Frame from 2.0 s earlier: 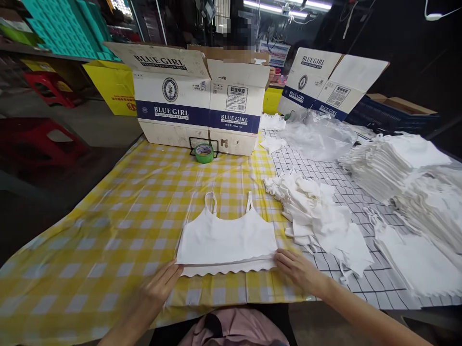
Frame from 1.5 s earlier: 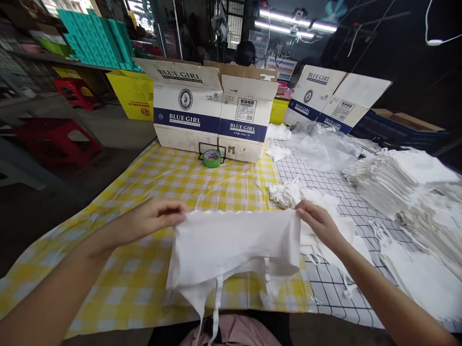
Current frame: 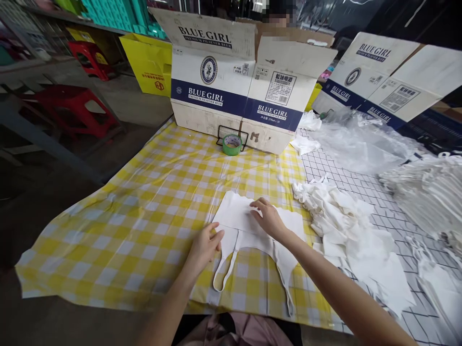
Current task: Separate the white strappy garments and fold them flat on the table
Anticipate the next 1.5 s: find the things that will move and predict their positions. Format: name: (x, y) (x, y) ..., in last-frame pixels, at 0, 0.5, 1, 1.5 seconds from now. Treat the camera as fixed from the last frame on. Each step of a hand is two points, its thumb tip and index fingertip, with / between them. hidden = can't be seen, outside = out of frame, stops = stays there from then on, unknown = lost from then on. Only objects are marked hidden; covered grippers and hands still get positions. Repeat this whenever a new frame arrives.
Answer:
white strappy camisole top: (254, 227) (248, 227) (265, 235) (277, 262)
left hand: (223, 229)/(220, 225) (225, 230)/(225, 230) (233, 212)/(236, 214) (295, 221)/(277, 233)
right hand: (255, 211)/(250, 207) (232, 195)/(234, 198) (269, 209)/(272, 217) (293, 214)/(279, 218)

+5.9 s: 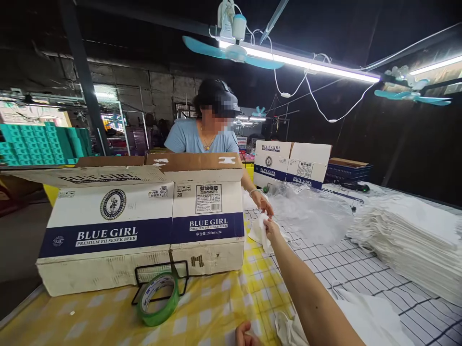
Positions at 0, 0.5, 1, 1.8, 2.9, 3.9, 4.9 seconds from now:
white strappy camisole top: hidden (261, 227) (267, 189) stops

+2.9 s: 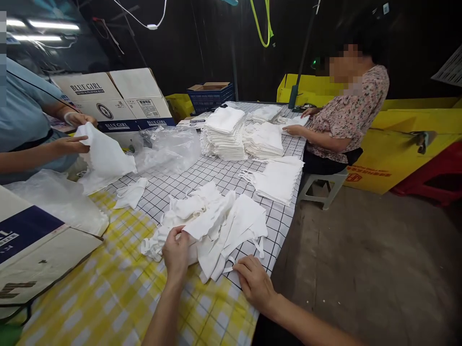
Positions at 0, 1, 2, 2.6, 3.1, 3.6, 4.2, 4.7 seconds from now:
white strappy camisole top: hidden hidden (201, 225) (172, 233) (149, 267) (110, 329) outside outside
left hand: (186, 231)/(186, 229) (197, 254)/(201, 244) (204, 280)/(209, 262) (181, 273)/(171, 260) (121, 277)/(128, 263) (34, 325)/(78, 291) outside outside
right hand: (243, 274)/(233, 271) (256, 219)/(253, 215) (197, 201)/(199, 204) (172, 208)/(180, 214) (122, 241)/(128, 241) (94, 267)/(104, 264) (112, 330)/(118, 319) (141, 321)/(134, 316)

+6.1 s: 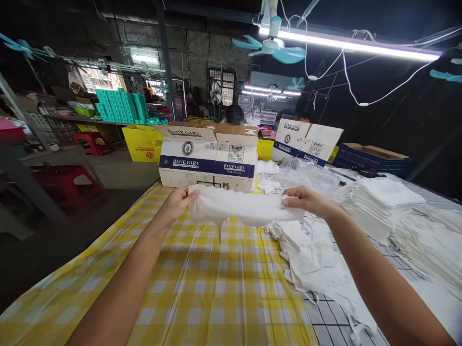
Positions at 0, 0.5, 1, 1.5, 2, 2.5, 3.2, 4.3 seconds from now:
white strappy camisole top: (243, 207) (235, 237) (231, 246) (231, 245) (232, 245) (231, 245) (235, 246) (235, 208)
left hand: (200, 192)/(203, 193) (203, 207)/(204, 209) (206, 294)/(197, 297) (213, 292)/(211, 296) (203, 295)/(201, 300) (259, 272)/(269, 263) (228, 237)/(229, 228) (198, 195)/(199, 195)
right hand: (286, 203)/(287, 207) (271, 214)/(274, 218) (267, 288)/(270, 289) (266, 286)/(268, 299) (266, 299)/(262, 303) (270, 286)/(267, 284) (277, 286)/(277, 277) (278, 207)/(278, 211)

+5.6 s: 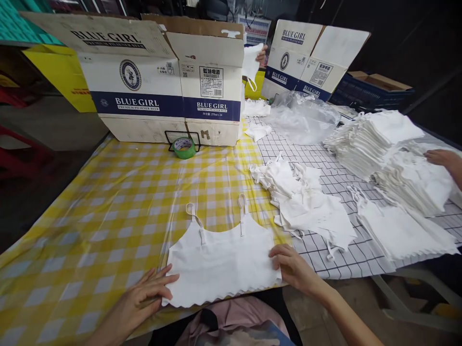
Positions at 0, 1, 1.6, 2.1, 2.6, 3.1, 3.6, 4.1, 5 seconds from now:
white strappy camisole top: (222, 262) (223, 263) (223, 262) (223, 259) (221, 235) (224, 233) (234, 212) (241, 212) (248, 222)
left hand: (165, 299)/(171, 303) (166, 299)/(171, 300) (168, 296)/(172, 299) (162, 286)/(168, 286) (182, 213)/(183, 208) (242, 221)/(241, 203) (241, 196)/(248, 194) (249, 214)/(252, 211) (260, 203)/(263, 208)
right hand: (284, 272)/(278, 272) (286, 273)/(279, 271) (286, 271)/(278, 270) (283, 264)/(283, 266) (263, 214)/(267, 219) (265, 211)/(261, 213) (266, 193)/(263, 195) (270, 186)/(269, 192) (274, 186)/(267, 189)

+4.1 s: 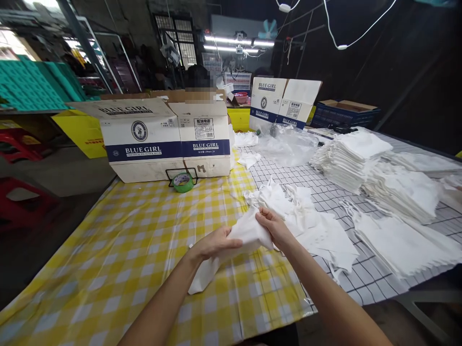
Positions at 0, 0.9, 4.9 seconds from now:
white strappy camisole top: (235, 240) (247, 249) (243, 158)
left hand: (242, 241)/(246, 238) (251, 230)/(256, 234) unknown
right hand: (258, 212)/(259, 218) (263, 212)/(259, 215) (256, 169)/(252, 166)

